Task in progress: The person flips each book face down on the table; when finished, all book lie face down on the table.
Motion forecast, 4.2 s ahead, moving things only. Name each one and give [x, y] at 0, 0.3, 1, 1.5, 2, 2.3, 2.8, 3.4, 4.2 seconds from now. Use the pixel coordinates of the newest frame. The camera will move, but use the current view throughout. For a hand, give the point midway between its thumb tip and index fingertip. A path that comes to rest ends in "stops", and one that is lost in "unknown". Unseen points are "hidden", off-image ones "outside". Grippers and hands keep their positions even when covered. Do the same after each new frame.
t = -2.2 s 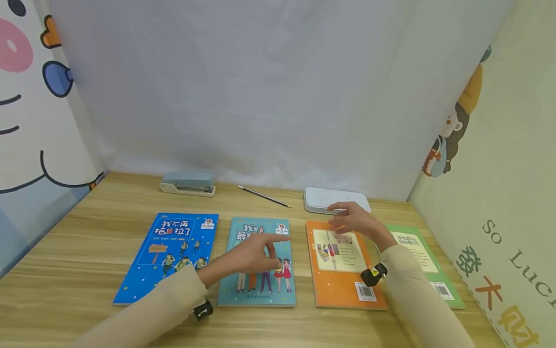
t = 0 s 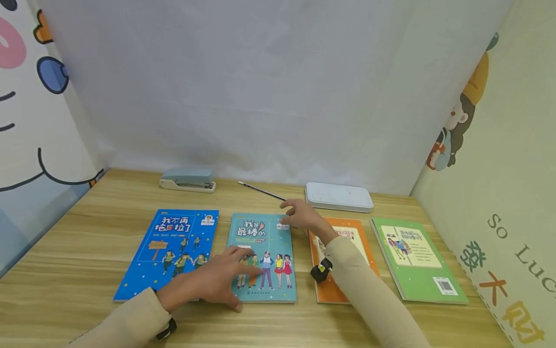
teal book: [258, 256] [258, 256] [259, 256] [258, 255] [258, 254] [258, 244] [259, 225] [259, 213] [268, 208]
left hand: [253, 282] [253, 284] [252, 284] [253, 284] [252, 284] [259, 265] [274, 253] [276, 242] [267, 228]
right hand: [276, 212] [276, 210] [278, 213] [276, 214] [280, 208] [282, 198] [285, 183] [288, 178] [292, 180]

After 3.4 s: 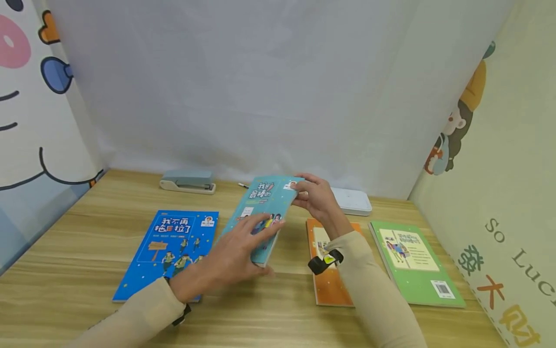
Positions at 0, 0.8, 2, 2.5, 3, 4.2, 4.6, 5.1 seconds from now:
teal book: [260, 215] [269, 209] [268, 202] [273, 197] [274, 200] [267, 212] [263, 215] [259, 221]
left hand: [276, 244] [267, 229] [253, 201] [252, 193] [254, 194] [255, 206] [247, 208] [241, 214]
right hand: [288, 180] [292, 183] [298, 174] [296, 180] [293, 187] [293, 197] stops

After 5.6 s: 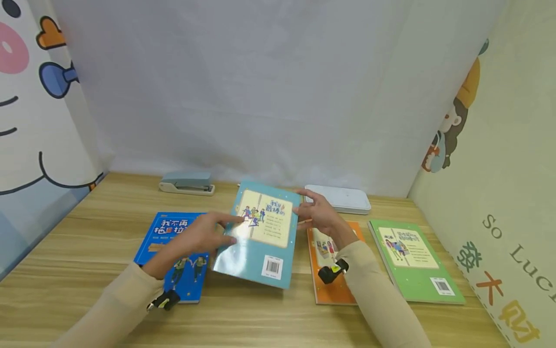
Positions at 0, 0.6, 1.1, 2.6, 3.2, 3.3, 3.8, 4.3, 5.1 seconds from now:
teal book: [259, 233] [261, 250] [262, 256] stops
left hand: [239, 227] [242, 247] [243, 252] [234, 243] [200, 242] [194, 247] [186, 266] [184, 271] [183, 273]
right hand: [289, 199] [287, 213] [284, 220] [286, 213] [262, 204] [254, 203] [233, 200] [221, 205] [204, 210]

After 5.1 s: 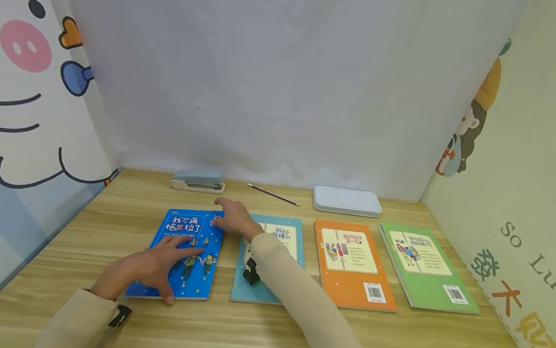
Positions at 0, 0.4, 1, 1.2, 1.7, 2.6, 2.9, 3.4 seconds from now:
bright blue book: [181, 252] [180, 252] [180, 251] [180, 250] [179, 250] [188, 235] [196, 220] [202, 201]
left hand: [193, 269] [193, 269] [194, 269] [194, 268] [195, 266] [208, 236] [208, 224] [222, 224]
right hand: [214, 208] [214, 206] [221, 202] [218, 206] [216, 211] [223, 192] [230, 182] [241, 173]

